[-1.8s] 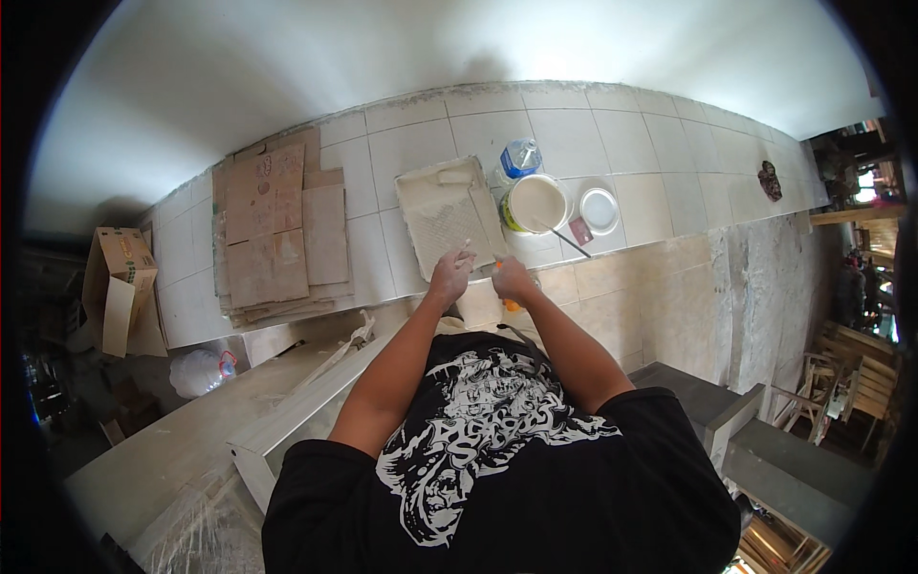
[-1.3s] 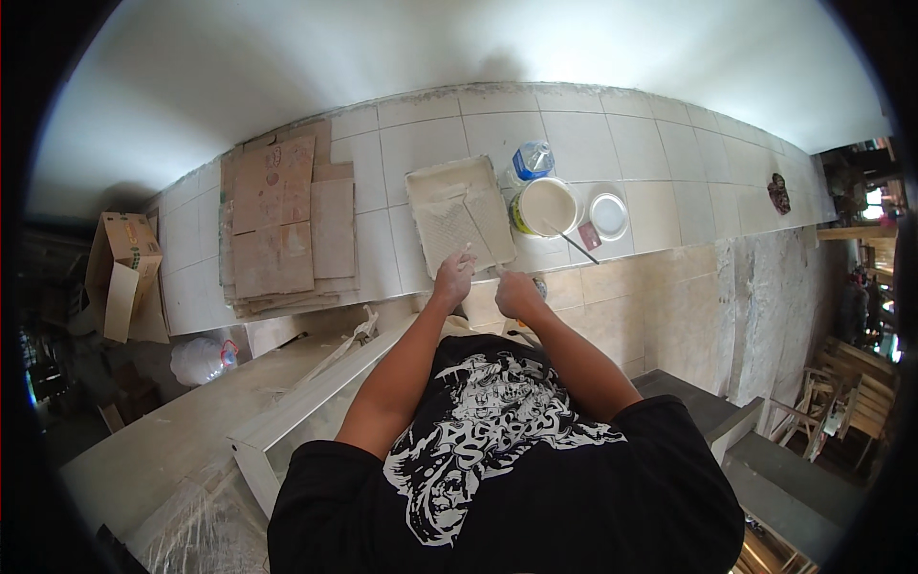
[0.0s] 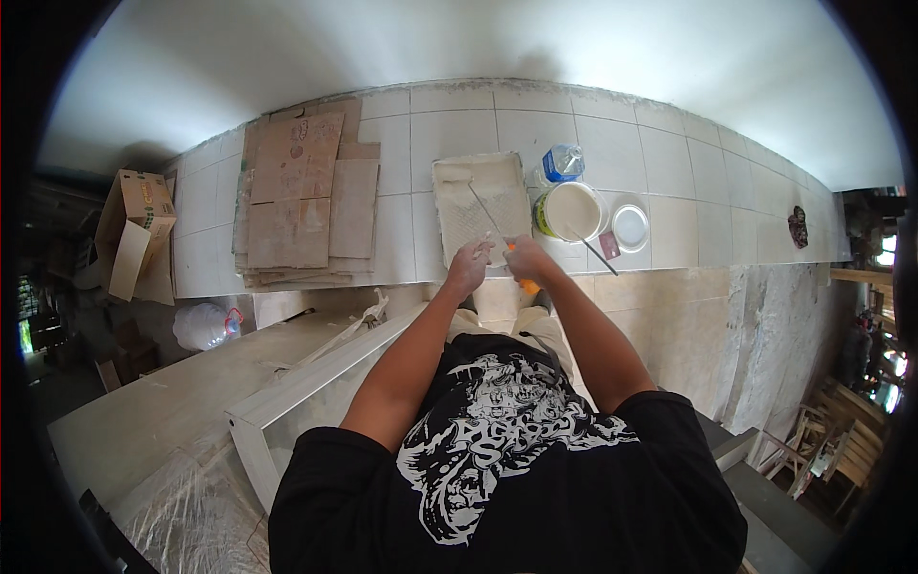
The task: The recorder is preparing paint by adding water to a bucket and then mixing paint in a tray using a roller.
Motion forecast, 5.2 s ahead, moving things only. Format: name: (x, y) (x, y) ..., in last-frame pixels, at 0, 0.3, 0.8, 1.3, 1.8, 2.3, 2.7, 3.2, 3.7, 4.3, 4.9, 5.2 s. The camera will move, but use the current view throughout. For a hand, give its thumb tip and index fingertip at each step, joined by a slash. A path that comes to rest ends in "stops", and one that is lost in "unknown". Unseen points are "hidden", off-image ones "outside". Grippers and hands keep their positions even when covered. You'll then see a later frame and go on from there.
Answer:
paint roller with orange handle: (491, 220) (505, 232) (486, 215) (513, 229) (489, 219) (531, 227) (512, 219) (525, 236) (510, 235) (505, 238) stops
left hand: (489, 247)/(490, 233) (489, 252)/(489, 237) (489, 251)/(489, 235) (492, 254)/(492, 239) (490, 253)/(489, 239) (495, 256)/(496, 244) (500, 258)/(500, 245) (499, 263)/(500, 250) (497, 260)/(497, 247) (503, 265)/(504, 254) (498, 264)/(498, 251) (492, 262)/(492, 250)
right hand: (509, 257)/(508, 247) (532, 278)/(530, 271) (506, 260)/(504, 249) (537, 277)/(532, 262) (515, 265)/(514, 256) (551, 279)/(550, 261) (528, 269)/(529, 251) (548, 292)/(547, 276) (533, 293)/(531, 275) (532, 308)/(528, 282) (525, 299)/(523, 273) (531, 310)/(527, 283)

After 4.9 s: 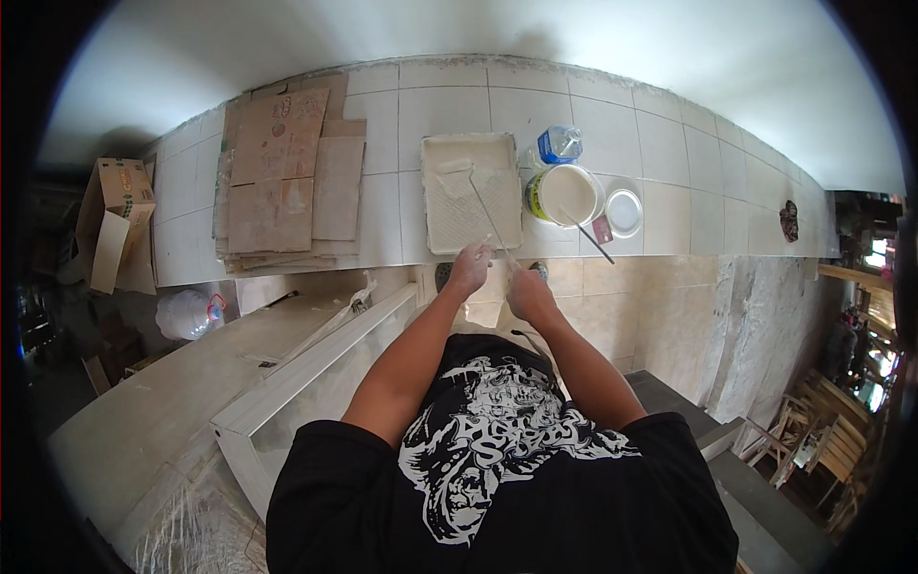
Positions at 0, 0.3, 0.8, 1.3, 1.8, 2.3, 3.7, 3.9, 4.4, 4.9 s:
paint roller with orange handle: (489, 218) (491, 226) (485, 216) (507, 208) (500, 208) (485, 204) (482, 206) (490, 200) (491, 205) (503, 205)
left hand: (487, 249)/(487, 236) (481, 247)/(481, 235) (482, 247)/(481, 235) (477, 249)/(479, 238) (476, 257)/(478, 244) (470, 255)/(472, 242) (468, 255)/(470, 243) stops
right hand: (517, 287)/(514, 259) (524, 299)/(519, 270) (511, 278)/(506, 253) (525, 274)/(524, 264) (522, 260)/(521, 244) (499, 248)/(497, 235) (506, 263)/(505, 256) (507, 251)/(502, 242) (516, 265)/(513, 254) (529, 259)/(525, 246)

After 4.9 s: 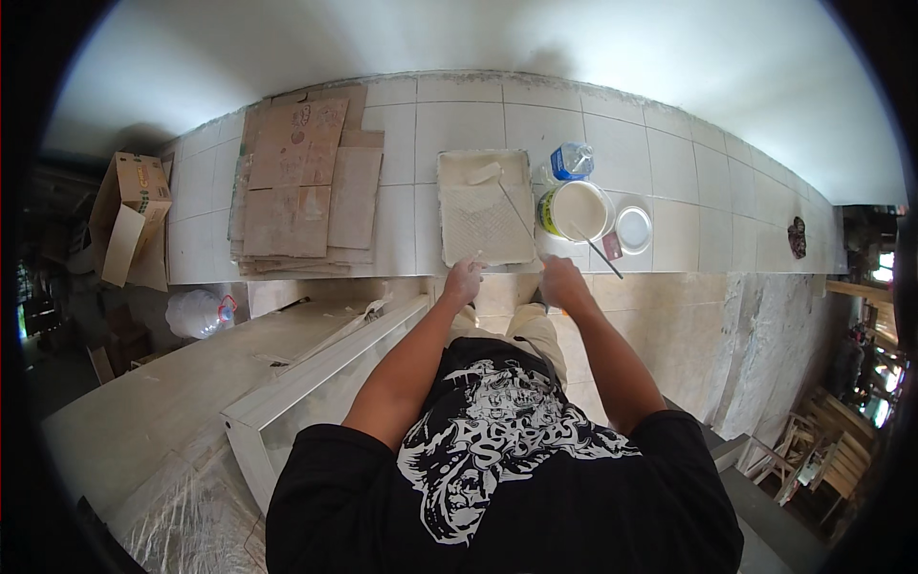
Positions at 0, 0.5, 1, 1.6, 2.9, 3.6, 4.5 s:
paint roller with orange handle: (519, 218) (516, 213) (527, 215) (531, 223) (505, 221) (494, 230) (495, 230)
left hand: (478, 265)/(479, 252) (499, 249)/(499, 236) (524, 254)/(526, 239) (531, 250)/(531, 237) (464, 248)/(457, 224) (447, 239)/(446, 210) (445, 243)/(453, 215)
right hand: (542, 272)/(539, 259) (514, 263)/(516, 249) (537, 272)/(537, 259) (540, 285)/(542, 273) (511, 257)/(510, 238) stops

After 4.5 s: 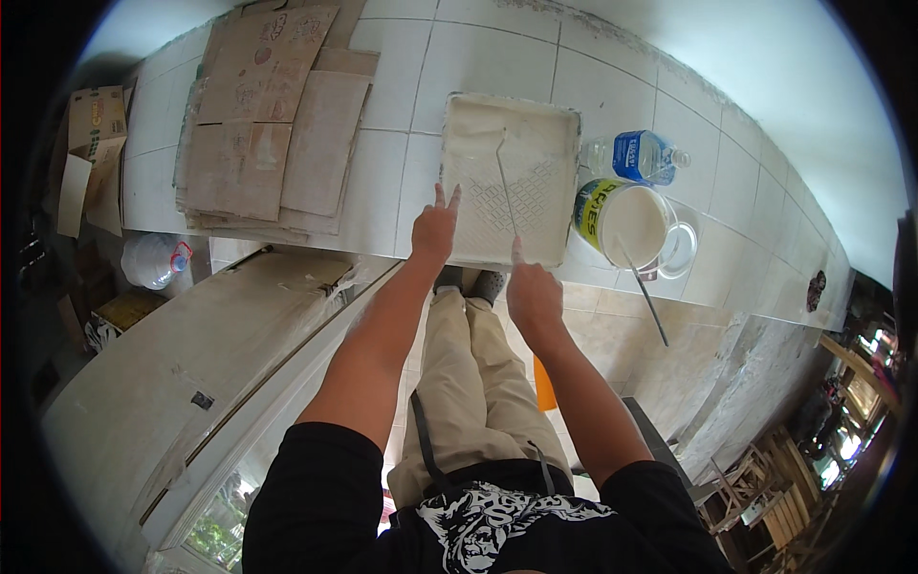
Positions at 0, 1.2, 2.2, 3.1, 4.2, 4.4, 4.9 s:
paint roller with orange handle: (514, 227) (527, 222) (544, 237) (553, 224) (567, 248) (563, 224) (572, 223)
left hand: (438, 222)/(455, 184) (440, 227)/(457, 188) (442, 231)/(462, 197) (457, 235)/(466, 203) (456, 241)/(461, 209) (458, 237)/(463, 209) (460, 229)/(460, 224)
right hand: (522, 279)/(524, 240) (539, 269)/(536, 231) (553, 290)/(553, 251) (556, 270)/(559, 236) (567, 304)/(570, 263) (563, 278)/(568, 240) (573, 275)/(577, 236)

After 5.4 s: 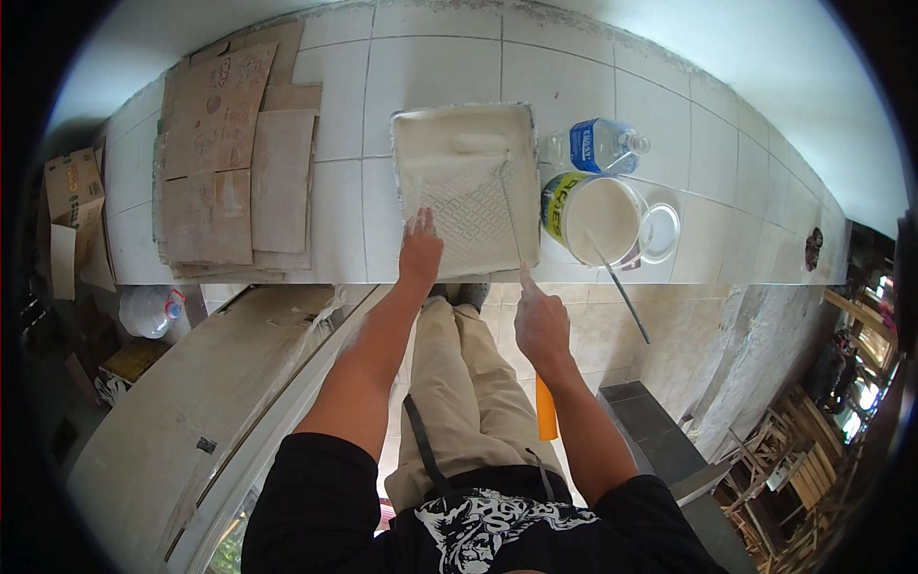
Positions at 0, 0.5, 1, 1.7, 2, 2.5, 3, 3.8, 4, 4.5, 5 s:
paint roller with orange handle: (518, 247) (516, 227) (478, 228) (509, 289) (488, 273) (501, 242) (486, 246) (475, 236) (499, 251) (506, 244) (514, 247)
right hand: (524, 306)/(527, 265) (526, 278)/(525, 247) (499, 285)/(491, 243) (528, 352)/(523, 313) (508, 336)/(500, 292) (516, 303)/(508, 259) (502, 298)/(500, 257) (495, 284)/(490, 247) (514, 297)/(506, 258) (522, 295)/(514, 253) (522, 301)/(519, 258)

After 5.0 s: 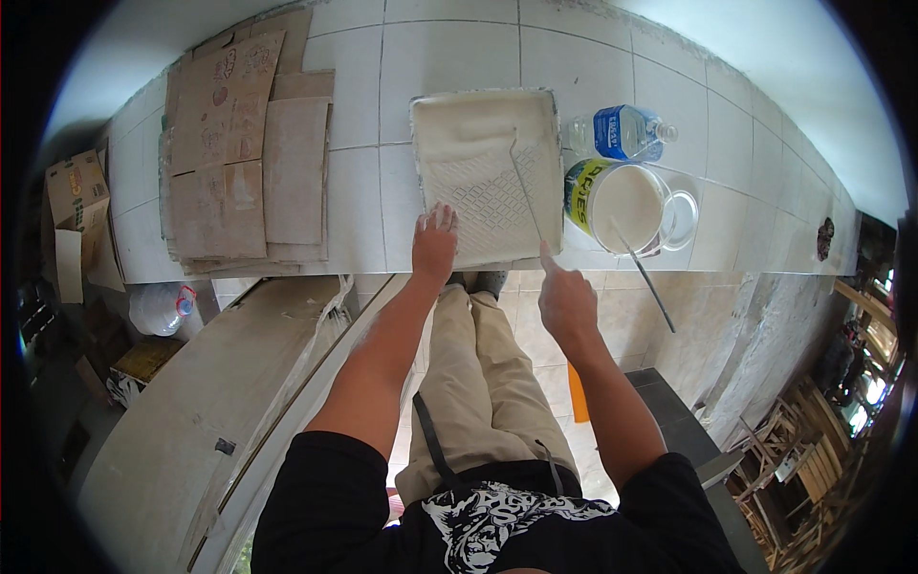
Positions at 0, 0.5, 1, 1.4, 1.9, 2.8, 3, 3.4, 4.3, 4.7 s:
paint roller with orange handle: (539, 234) (543, 248) (515, 232) (529, 230) (512, 225) (525, 227) (542, 241) (524, 241) (520, 245) (535, 260)
right hand: (548, 289)/(544, 245) (556, 311)/(553, 269) (531, 287)/(525, 242) (543, 271)/(535, 239) (530, 271)/(523, 238) (538, 275)/(535, 243) (554, 297)/(553, 263) (540, 289)/(535, 254) (536, 302)/(530, 256) (554, 330)/(549, 288)

